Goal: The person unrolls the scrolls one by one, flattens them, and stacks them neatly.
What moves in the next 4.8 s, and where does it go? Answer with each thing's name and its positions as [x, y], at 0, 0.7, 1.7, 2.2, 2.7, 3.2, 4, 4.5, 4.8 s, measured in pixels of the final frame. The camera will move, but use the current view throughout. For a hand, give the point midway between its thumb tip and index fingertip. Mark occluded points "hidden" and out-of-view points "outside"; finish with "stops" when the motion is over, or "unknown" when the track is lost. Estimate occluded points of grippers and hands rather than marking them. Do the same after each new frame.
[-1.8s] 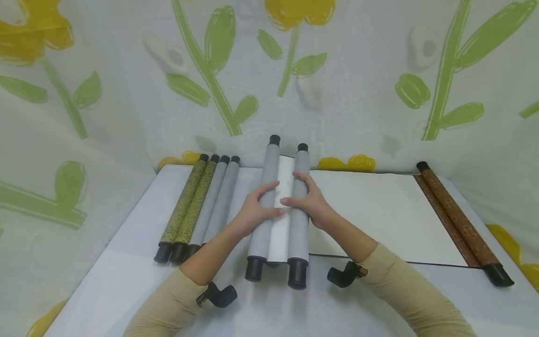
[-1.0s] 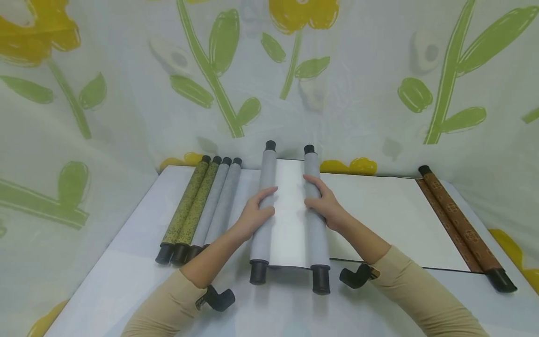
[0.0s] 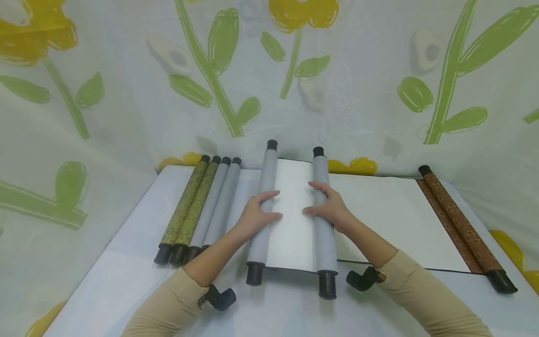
gray scroll with black ends: [294, 213] [297, 215] [302, 217] [302, 217] [304, 219] [307, 220] stops
left hand: [277, 204] [271, 204] [270, 208] [271, 210] [264, 207] [266, 209] [262, 211] [258, 209] [256, 210]
right hand: [307, 197] [322, 195] [330, 198] [328, 203] [339, 201] [345, 205] [348, 205] [357, 204] [355, 205]

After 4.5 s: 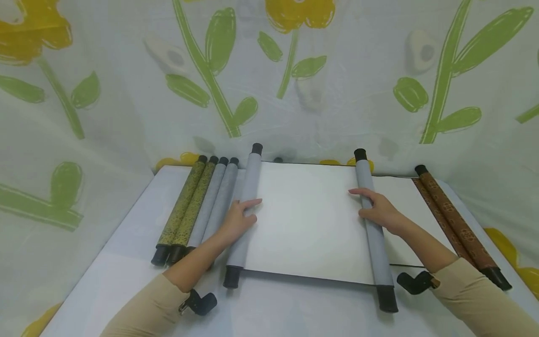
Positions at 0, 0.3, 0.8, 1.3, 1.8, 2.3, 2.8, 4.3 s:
left hand: [256, 209] [254, 210] [251, 207] [253, 208] [247, 205] [248, 206] [243, 203] [238, 200]
right hand: [354, 203] [353, 205] [361, 202] [361, 204] [365, 201] [368, 203] [376, 202] [383, 201]

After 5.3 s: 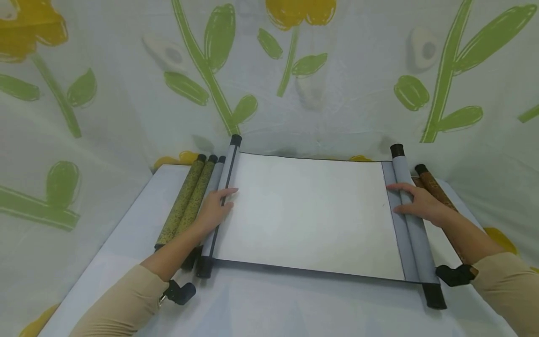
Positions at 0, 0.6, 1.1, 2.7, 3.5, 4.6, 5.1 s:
gray scroll with black ends: [309, 213] [322, 211] [334, 205] [341, 211] stops
left hand: [232, 197] [237, 196] [248, 188] [263, 195] [256, 195] [238, 185] [226, 188]
right hand: [390, 199] [406, 194] [419, 189] [422, 198] [414, 195] [380, 185] [351, 182]

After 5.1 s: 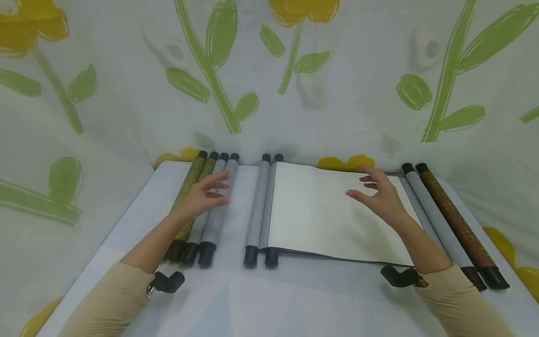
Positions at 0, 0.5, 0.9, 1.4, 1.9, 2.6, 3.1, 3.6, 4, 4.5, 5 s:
gray scroll with black ends: [212, 206] [212, 206] [212, 206] [212, 206] [216, 203] [223, 202] [223, 200] [229, 196] [239, 201] [251, 202] [264, 202]
left hand: [227, 186] [211, 189] [211, 192] [213, 198] [217, 201] [223, 202] [224, 202] [230, 200] [241, 202] [255, 199] [264, 196]
right hand: [352, 181] [320, 181] [297, 184] [268, 188] [243, 190] [226, 196] [225, 193] [229, 185] [231, 186] [243, 186] [256, 185]

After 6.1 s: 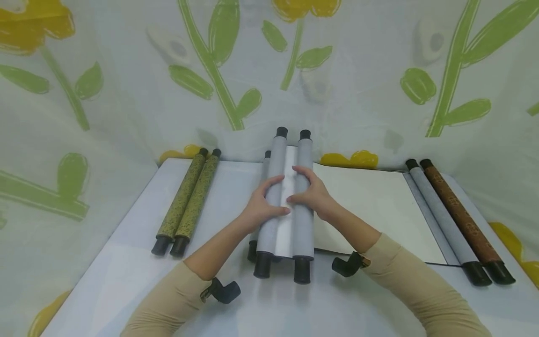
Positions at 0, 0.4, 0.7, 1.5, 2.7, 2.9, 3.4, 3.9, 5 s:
gray scroll with black ends: [287, 200] [294, 202] [295, 201] [301, 200] [304, 201] [304, 200] [305, 202] [306, 200] [310, 201]
left hand: [284, 192] [284, 194] [287, 192] [283, 191] [280, 188] [280, 189] [280, 190] [276, 191] [272, 192]
right hand: [290, 183] [302, 184] [303, 182] [315, 182] [325, 178] [325, 181] [325, 187] [333, 187] [345, 186]

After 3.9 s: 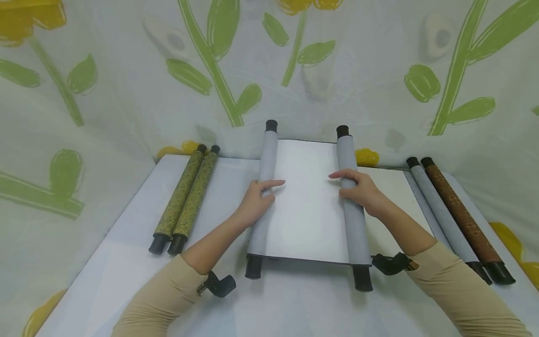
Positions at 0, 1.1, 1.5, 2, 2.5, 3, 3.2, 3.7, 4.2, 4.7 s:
left hand: [276, 190] [272, 191] [270, 192] [266, 190] [260, 189] [260, 190] [257, 190] [251, 190] [247, 188] [246, 189]
right hand: [334, 186] [346, 185] [344, 186] [351, 186] [357, 186] [360, 187] [361, 187] [369, 188] [370, 188] [373, 190]

